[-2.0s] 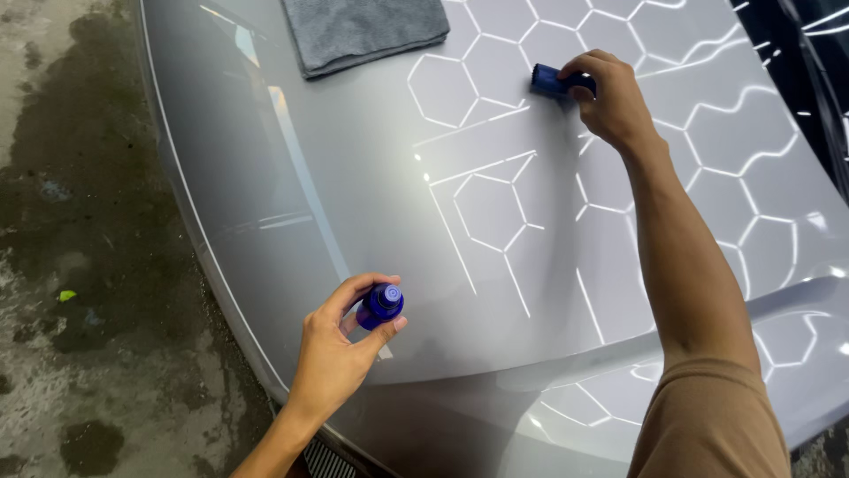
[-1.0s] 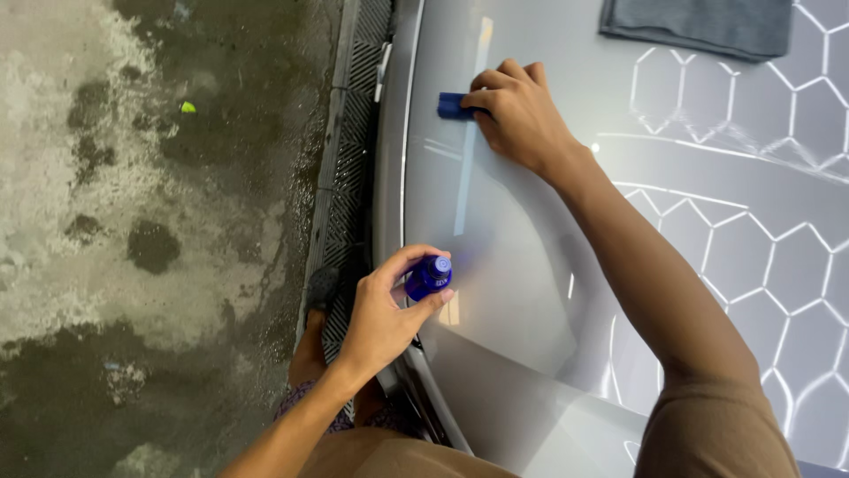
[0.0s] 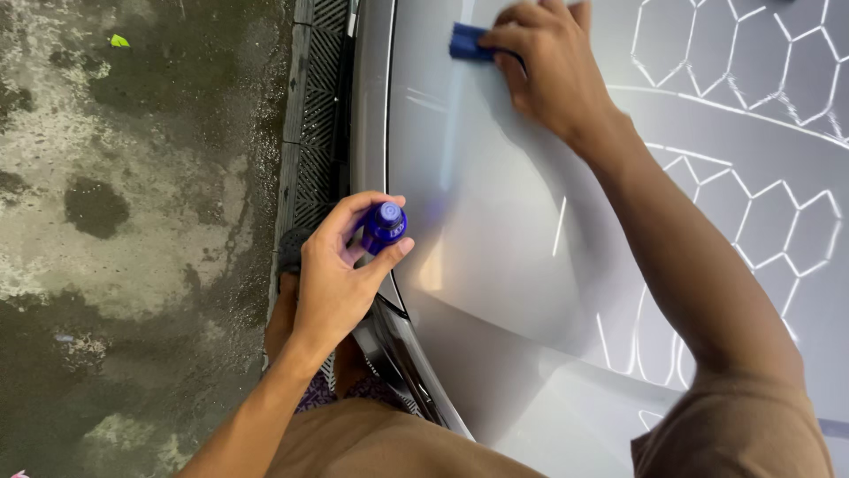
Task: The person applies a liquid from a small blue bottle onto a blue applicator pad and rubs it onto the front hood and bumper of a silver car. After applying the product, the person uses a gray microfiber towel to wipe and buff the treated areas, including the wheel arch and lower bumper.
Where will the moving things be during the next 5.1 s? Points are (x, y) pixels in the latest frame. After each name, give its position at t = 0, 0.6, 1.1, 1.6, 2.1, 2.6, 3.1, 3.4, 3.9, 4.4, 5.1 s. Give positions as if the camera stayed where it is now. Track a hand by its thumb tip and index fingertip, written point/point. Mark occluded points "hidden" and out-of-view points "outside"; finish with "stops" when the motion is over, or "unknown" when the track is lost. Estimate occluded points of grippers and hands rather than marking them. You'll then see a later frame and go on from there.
small blue bottle: (383, 227) (406, 223) (422, 204) (437, 199) (525, 199) (569, 172) (597, 151) (619, 128) (616, 140) (609, 153) (369, 119)
blue applicator pad: (476, 44) (490, 105) (509, 317) (613, 131) (689, 111) (668, 353) (822, 129) (718, 355) outside (767, 330) outside
left hand: (409, 242)/(396, 204) (429, 238)/(418, 201) (443, 221)/(434, 181) (458, 219)/(450, 179) (544, 220)/(540, 177) (584, 198)/(584, 155) (611, 176)/(612, 130) (630, 155)/(632, 106) (627, 165)/(629, 112) (622, 179)/(625, 133) (397, 141)/(383, 95)
right hand: (511, 58)/(489, 51) (533, 117)/(512, 107) (557, 331)/(524, 315) (646, 154)/(636, 151) (723, 133)/(715, 114) (699, 366)/(688, 348) (840, 155)/(839, 137) (744, 374)/(739, 359) outside (786, 350)/(789, 333) (609, 29)/(619, 9)

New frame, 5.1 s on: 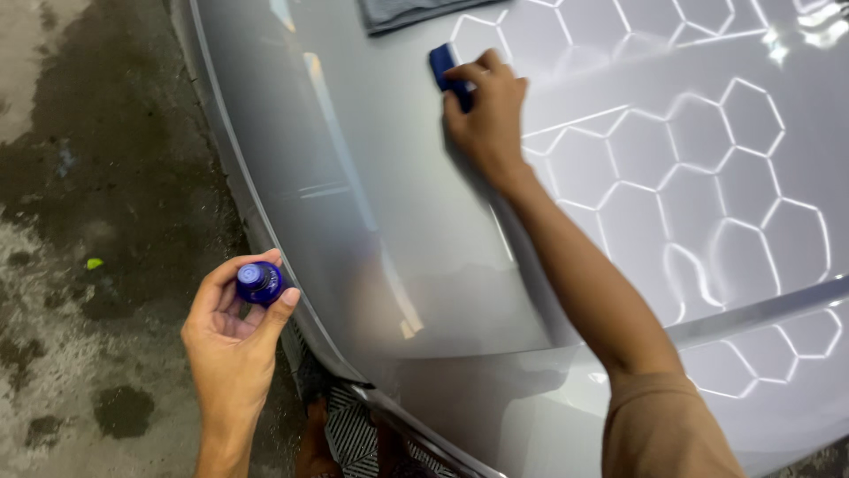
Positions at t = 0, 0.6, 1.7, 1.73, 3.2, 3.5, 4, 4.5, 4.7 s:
small blue bottle: (260, 283) (156, 342) (192, 296) (194, 293) (344, 275) (353, 276) (348, 268) (363, 274) (376, 270)
blue applicator pad: (450, 73) (265, 193) (533, 55) (569, 53) (351, 234) (697, 161) (385, 273) (514, 230) (404, 304)
left hand: (292, 288)/(265, 258) (192, 345)/(155, 317) (223, 303)/(202, 274) (225, 301)/(205, 272) (370, 287)/(353, 252) (378, 292)/(361, 258) (376, 280)/(357, 245) (391, 287)/(372, 251) (405, 285)/(385, 247)
right hand: (451, 98)/(450, 81) (305, 190)/(277, 195) (543, 74)/(543, 54) (569, 76)/(570, 56) (374, 266)/(362, 248) (690, 175)/(696, 159) (413, 305)/(398, 287) (527, 262)/(522, 251) (433, 343)/(414, 319)

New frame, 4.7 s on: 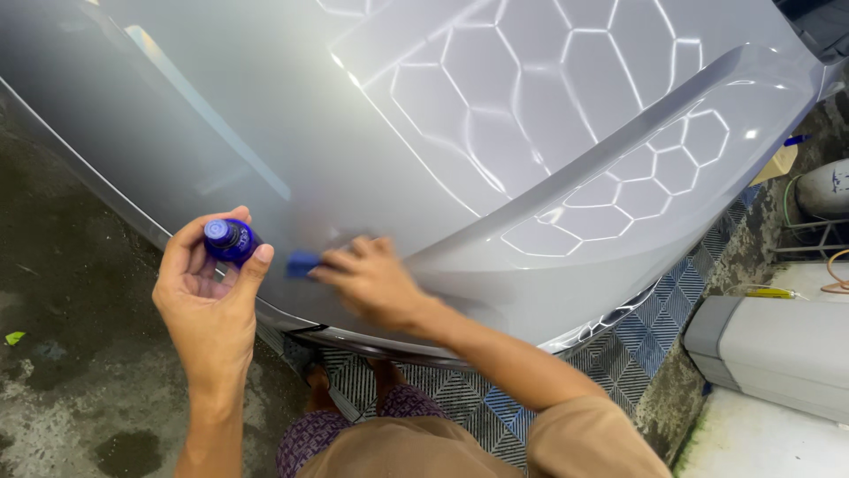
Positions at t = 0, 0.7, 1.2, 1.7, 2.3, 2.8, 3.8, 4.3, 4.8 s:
small blue bottle: (229, 240) (228, 253) (132, 335) (95, 370) (149, 318) (224, 282) (313, 190) (405, 135) (442, 94)
blue applicator pad: (308, 264) (378, 246) (247, 298) (234, 303) (259, 206) (223, 120) (482, 192) outside (556, 118)
left hand: (267, 245)/(231, 215) (265, 258)/(226, 231) (165, 332)/(128, 312) (124, 364)/(88, 349) (180, 315)/(144, 296) (251, 276)/(217, 251) (344, 191)/(313, 164) (431, 143)/(402, 112) (467, 107)/(443, 72)
right hand: (350, 290)/(322, 275) (404, 264)/(387, 253) (287, 292)/(260, 292) (262, 280)/(238, 291) (309, 196)/(282, 204) (281, 108)/(251, 111) (515, 187)/(497, 183) outside (598, 105)/(567, 102)

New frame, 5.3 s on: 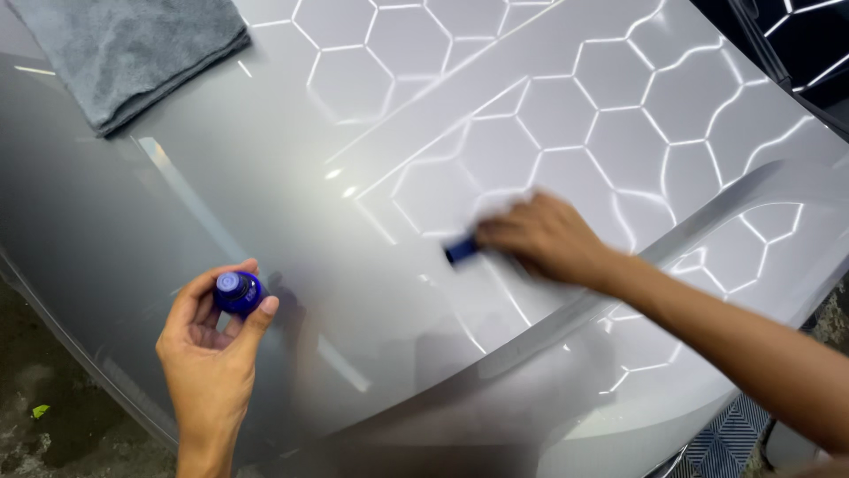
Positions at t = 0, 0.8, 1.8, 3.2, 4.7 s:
small blue bottle: (237, 292) (207, 227) (331, 226) (236, 293) (280, 343)
blue applicator pad: (464, 248) (479, 216) (577, 243) (358, 99) (469, 252)
left hand: (270, 296)/(243, 267) (242, 237)/(204, 203) (361, 245)/(339, 205) (268, 302)/(243, 268) (313, 352)/(287, 320)
right hand: (499, 243)/(479, 238) (516, 214)/(499, 206) (601, 251)/(583, 237) (380, 122)/(370, 112) (492, 275)/(482, 264)

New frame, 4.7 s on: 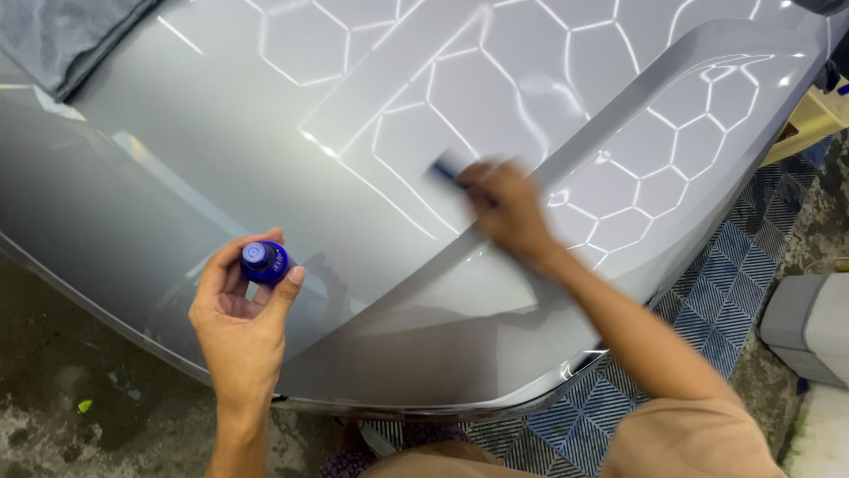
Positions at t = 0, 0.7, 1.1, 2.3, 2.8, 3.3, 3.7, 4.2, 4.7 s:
small blue bottle: (264, 262) (134, 371) (52, 459) (95, 381) (155, 348) (223, 312) (226, 287) (251, 287) (263, 272)
blue applicator pad: (448, 173) (275, 354) (137, 320) (299, 368) (241, 207) (206, 121) (439, 257) outside (474, 133)
left hand: (299, 268)/(268, 239) (169, 367)/(128, 348) (86, 449)/(44, 436) (122, 379)/(93, 359) (182, 346)/(153, 324) (250, 312)/(224, 290) (253, 289)/(230, 264) (279, 284)/(250, 261) (293, 273)/(261, 247)
right hand: (474, 193)/(463, 182) (309, 361)/(284, 355) (165, 299)/(149, 310) (325, 350)/(302, 361) (278, 191)/(257, 192) (242, 108)/(230, 110) (472, 249)/(440, 250) outside (513, 107)/(486, 112)

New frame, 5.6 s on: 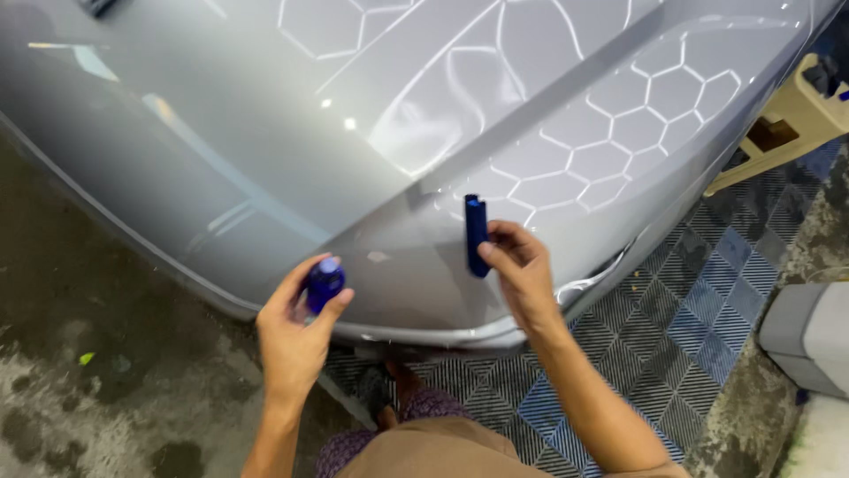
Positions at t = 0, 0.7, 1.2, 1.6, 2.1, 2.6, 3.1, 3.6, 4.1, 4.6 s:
small blue bottle: (325, 284) (459, 323) (479, 317) (534, 339) (507, 325) (504, 307) (505, 319) (517, 333) (559, 308) (565, 297)
blue applicator pad: (476, 235) (483, 330) (552, 343) (576, 351) (559, 348) (548, 321) (547, 308) (566, 331) (559, 303) (563, 305)
left hand: (351, 291)/(330, 256) (448, 331)/(469, 297) (515, 321)/(489, 275) (579, 374)/(567, 304) (555, 357)/(543, 315) (551, 330)/(529, 315) (543, 317)/(524, 298) (561, 338)/(550, 323) (552, 325)/(561, 277) (571, 310)/(591, 274)
right hand: (482, 247)/(482, 226) (499, 334)/(485, 311) (580, 341)/(553, 321) (594, 342)/(555, 356) (584, 337)/(545, 341) (561, 333)/(588, 320) (552, 324)/(585, 315) (583, 324)/(565, 310) (579, 298)/(559, 281) (581, 302)/(563, 281)

